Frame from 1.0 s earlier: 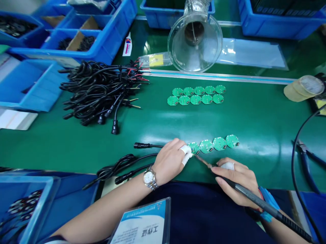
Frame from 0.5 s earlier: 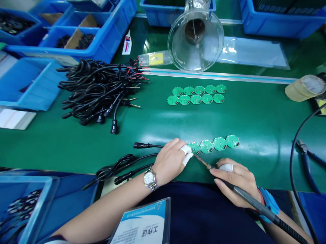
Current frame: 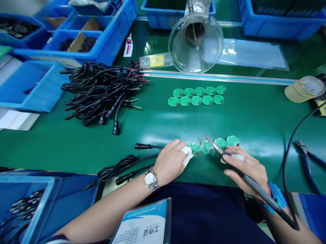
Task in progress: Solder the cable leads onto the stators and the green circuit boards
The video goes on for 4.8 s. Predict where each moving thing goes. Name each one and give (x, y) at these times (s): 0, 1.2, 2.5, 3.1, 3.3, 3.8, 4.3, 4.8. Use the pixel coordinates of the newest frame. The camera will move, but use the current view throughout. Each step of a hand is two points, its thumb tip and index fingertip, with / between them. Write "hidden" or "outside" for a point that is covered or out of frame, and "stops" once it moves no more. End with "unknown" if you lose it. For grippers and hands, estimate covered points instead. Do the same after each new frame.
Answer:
soldering iron: (250, 181) outside (232, 152) (221, 155) (228, 156) (255, 164) (249, 165) (248, 166)
short black connector cable: (156, 146) (150, 152) stops
long bundled black cable: hidden (104, 95) (135, 140) (141, 138) (145, 139) stops
left hand: (192, 155)/(189, 157) (111, 90)/(108, 95) (182, 137)/(188, 135) (192, 145)/(195, 142) (194, 149)/(195, 149) (195, 150)/(192, 153) stops
right hand: (227, 168)/(224, 160) (318, 101)/(316, 97) (210, 147)/(213, 134) (202, 146)/(200, 135) (213, 148)/(209, 140) (230, 161)/(227, 157) (227, 163)/(221, 157) (226, 164)/(221, 159)

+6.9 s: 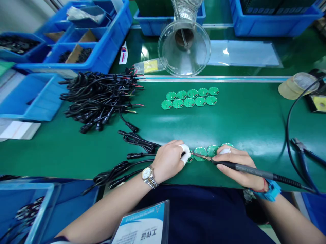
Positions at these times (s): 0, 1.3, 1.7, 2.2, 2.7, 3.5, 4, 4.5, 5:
soldering iron: (240, 167) outside (308, 125) (225, 162) (225, 160) (224, 164) (220, 163) (216, 167) (229, 171)
strip of five round green circuit boards: (200, 154) (200, 154) (200, 154) (196, 161) stops
long bundled black cable: (113, 174) (113, 174) (113, 174) (132, 180) (137, 181) stops
short black connector cable: (147, 155) (147, 155) (147, 155) (140, 171) (130, 172) stops
long bundled black cable: (141, 142) (139, 142) (130, 140) (133, 162) (125, 163) stops
short black connector cable: hidden hidden hidden hidden (77, 108) (143, 133) (154, 153) (154, 156) (157, 151)
left hand: (187, 153)/(187, 156) (187, 154)/(186, 159) (176, 155)/(179, 148) (143, 146)/(143, 145) (83, 106)/(89, 94) (148, 133)/(149, 134) (189, 155)/(193, 157) (192, 159)/(195, 158) (191, 160)/(190, 158)
right hand: (220, 165)/(214, 161) (297, 125)/(298, 116) (279, 115)/(284, 103) (214, 163)/(212, 148) (213, 162)/(211, 147) (213, 163)/(211, 148) (200, 158)/(201, 144) (200, 161)/(199, 151) (213, 162)/(212, 154)

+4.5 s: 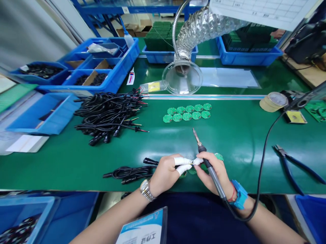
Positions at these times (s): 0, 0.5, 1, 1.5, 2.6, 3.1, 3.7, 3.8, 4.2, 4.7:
soldering iron: (211, 171) (222, 174) (234, 201) (232, 200) (233, 186) (238, 195) (230, 207) (230, 207) (230, 210) (240, 204)
left hand: (190, 165)/(193, 164) (190, 167)/(188, 166) (189, 167)/(188, 166) (189, 167)/(188, 167) (191, 166)/(191, 167) (189, 168)/(189, 170) stops
right hand: (197, 167)/(196, 157) (209, 167)/(207, 160) (216, 189)/(208, 182) (214, 188)/(206, 181) (217, 176)/(213, 167) (220, 183)/(215, 175) (213, 192)/(207, 185) (213, 192)/(207, 186) (212, 193)/(206, 186) (220, 187)/(216, 178)

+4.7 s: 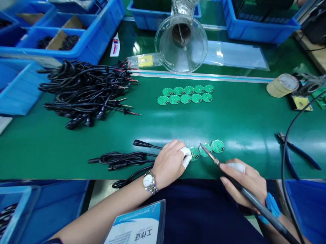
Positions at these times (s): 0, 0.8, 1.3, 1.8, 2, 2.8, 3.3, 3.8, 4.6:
soldering iron: (246, 192) (224, 162) (223, 155) (224, 154) (224, 155) (243, 184) (238, 180) (237, 183) (243, 176)
strip of five round green circuit boards: (193, 154) (191, 151) (193, 143) stops
long bundled black cable: (131, 178) (113, 168) (106, 146) (100, 148) stops
short black connector cable: (128, 163) (137, 163) (141, 148) (125, 152) stops
long bundled black cable: (120, 157) (115, 160) (120, 139) (120, 143) stops
short black connector cable: (155, 146) (160, 144) (160, 144) (159, 130) (159, 133) stops
left hand: (189, 156)/(188, 157) (115, 166)/(133, 153) (133, 162)/(139, 143) (186, 144)/(188, 141) (188, 146)/(187, 146) (189, 148)/(188, 151) stops
right hand: (222, 174)/(219, 166) (211, 155)/(208, 145) (213, 148)/(209, 139) (214, 148)/(210, 139) (214, 148)/(210, 139) (222, 172)/(216, 165) (218, 170)/(212, 163) (216, 171)/(209, 164) (224, 163)/(219, 156)

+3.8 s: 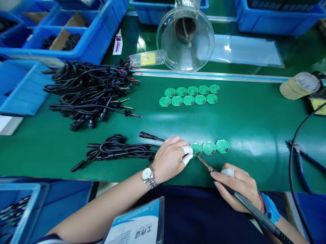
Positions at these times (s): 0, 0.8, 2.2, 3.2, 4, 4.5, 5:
soldering iron: (241, 199) (249, 193) (232, 169) (222, 159) (253, 175) (249, 175) (248, 176)
strip of five round green circuit boards: (196, 150) (196, 150) (193, 156) stops
right hand: (218, 181)/(212, 174) (228, 175)/(223, 169) (218, 162)/(217, 150) (204, 151)/(204, 141) (229, 168)/(223, 162) (227, 170)/(221, 164) (227, 170)/(220, 164)

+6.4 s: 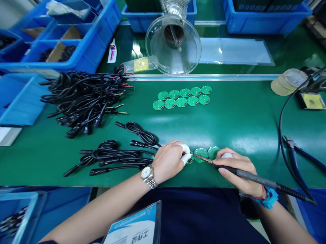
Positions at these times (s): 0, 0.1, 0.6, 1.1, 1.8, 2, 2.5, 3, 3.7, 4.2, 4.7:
soldering iron: (242, 174) (242, 174) (241, 176) (272, 173) (309, 113) (293, 136) (222, 159) (224, 158) (229, 163) (232, 157) (235, 158)
long bundled black cable: (95, 156) (95, 156) (95, 156) (95, 156) (95, 156) (95, 156) (86, 161) stops
long bundled black cable: (117, 154) (117, 154) (117, 154) (117, 154) (117, 154) (117, 154) (117, 161) (119, 159) stops
long bundled black cable: (140, 133) (140, 133) (140, 132) (141, 131) (135, 135) (141, 143) (130, 145) (132, 143) stops
short black connector cable: hidden hidden hidden hidden hidden hidden hidden (106, 106) (100, 112) (175, 117) (175, 117)
short black connector cable: hidden hidden hidden hidden hidden hidden hidden (113, 110) (100, 117) (148, 130) (158, 137)
left hand: (188, 154)/(186, 158) (188, 154)/(186, 157) (187, 155)/(187, 157) (187, 154)/(186, 158) (185, 152)/(186, 153) (159, 134)/(160, 127) (125, 123)/(128, 123) (105, 111)/(106, 104) (90, 120)/(98, 111) (145, 128)/(150, 124) (168, 135)/(168, 135)
right hand: (222, 170)/(214, 164) (222, 170)/(214, 165) (222, 172)/(214, 167) (247, 165)/(240, 158) (299, 96)/(302, 87) (264, 125)/(264, 114) (209, 163)/(208, 148) (210, 160)/(211, 143) (213, 158)/(213, 143) (217, 154)/(220, 139) (220, 153)/(223, 138)

